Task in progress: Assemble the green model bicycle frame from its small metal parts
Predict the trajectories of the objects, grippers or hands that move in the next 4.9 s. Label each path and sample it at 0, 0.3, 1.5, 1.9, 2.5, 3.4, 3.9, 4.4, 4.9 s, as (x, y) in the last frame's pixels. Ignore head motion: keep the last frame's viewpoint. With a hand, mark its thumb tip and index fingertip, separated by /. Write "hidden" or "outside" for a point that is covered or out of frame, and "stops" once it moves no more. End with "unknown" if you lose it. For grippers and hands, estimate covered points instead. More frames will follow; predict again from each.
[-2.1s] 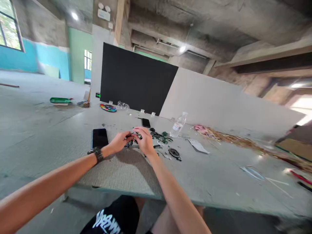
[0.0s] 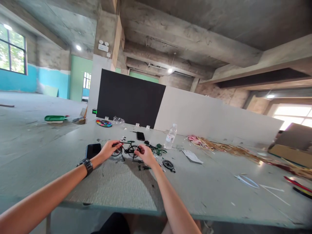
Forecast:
black model bicycle: (127, 150) (127, 149) (131, 143) (131, 143) (126, 144) (122, 143) (124, 141) (122, 138) (121, 136)
right hand: (134, 151)/(136, 146) (134, 150)/(136, 145) (144, 145)/(145, 142) (146, 151)/(143, 149) (135, 150)/(135, 149) (132, 148)/(134, 147) (134, 146)/(138, 138) (140, 145)/(143, 139) (138, 146)/(140, 141)

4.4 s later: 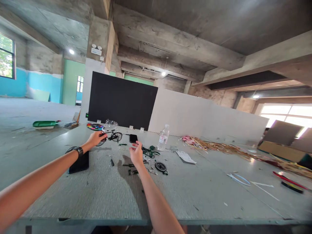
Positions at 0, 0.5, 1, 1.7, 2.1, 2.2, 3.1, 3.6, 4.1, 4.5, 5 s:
green model bicycle frame: (152, 153) (152, 153) (148, 152) (140, 158) (132, 154) (130, 154) (128, 154) (131, 158) (125, 149) (126, 152) (125, 154)
right hand: (131, 148)/(135, 141) (129, 149)/(131, 143) (151, 149)/(150, 146) (141, 156)/(141, 153) (132, 153)/(132, 151) (132, 151)/(131, 150) (132, 150)/(130, 152) (134, 151)/(131, 152) (135, 156)/(132, 155) (135, 151)/(132, 150) (128, 149)/(126, 150)

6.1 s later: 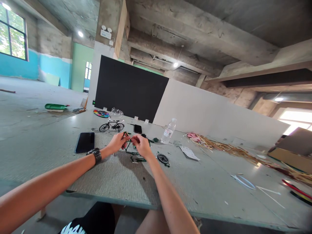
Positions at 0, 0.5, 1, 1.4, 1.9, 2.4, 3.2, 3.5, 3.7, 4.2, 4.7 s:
right hand: (131, 139)/(131, 141) (135, 136)/(133, 138) (133, 147)/(131, 147) (140, 144)/(138, 144) (140, 139)/(138, 139) (134, 141)/(131, 140) (132, 143)/(130, 141) stops

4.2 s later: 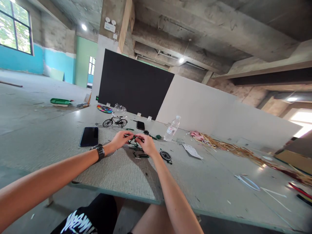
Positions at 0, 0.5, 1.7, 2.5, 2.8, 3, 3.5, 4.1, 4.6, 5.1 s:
green model bicycle frame: (133, 141) (133, 141) (132, 143) (131, 146) stops
left hand: (135, 136)/(135, 138) (135, 136)/(134, 138) (135, 139)/(135, 139) (134, 141)/(134, 142) (134, 142)/(134, 143) stops
right hand: (135, 138)/(133, 136) (134, 140)/(133, 137) (133, 141)/(133, 141) (133, 144)/(133, 145) (134, 144)/(133, 145) stops

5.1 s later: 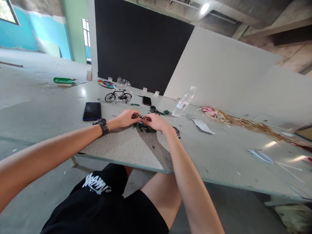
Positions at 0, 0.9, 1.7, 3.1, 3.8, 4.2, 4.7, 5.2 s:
left hand: (140, 119)/(141, 119) (140, 119)/(141, 119) (140, 119)/(141, 120) (140, 121)/(141, 117) (142, 125)/(141, 117) (141, 124)/(141, 117) (139, 115)/(139, 116) (138, 112)/(140, 113)
right hand: (141, 120)/(142, 123) (140, 120)/(141, 123) (140, 121)/(141, 123) (142, 115)/(143, 120) (149, 123)/(148, 121) (144, 119)/(147, 120) (146, 123)/(145, 124) (146, 117)/(145, 119)

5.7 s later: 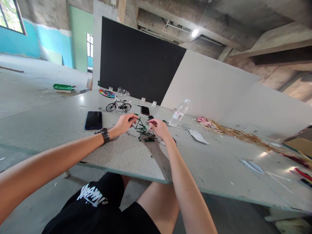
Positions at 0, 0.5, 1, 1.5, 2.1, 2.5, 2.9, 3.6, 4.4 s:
left hand: (136, 119)/(138, 120) (135, 119)/(138, 120) (135, 119)/(138, 120) (138, 122)/(140, 123) (138, 122)/(139, 123) (137, 123)/(139, 124) stops
right hand: (151, 124)/(148, 123) (157, 131)/(157, 131) (158, 142)/(160, 140) (145, 123)/(146, 124) (146, 122)/(147, 124) (145, 122)/(148, 124) (143, 125)/(142, 124) stops

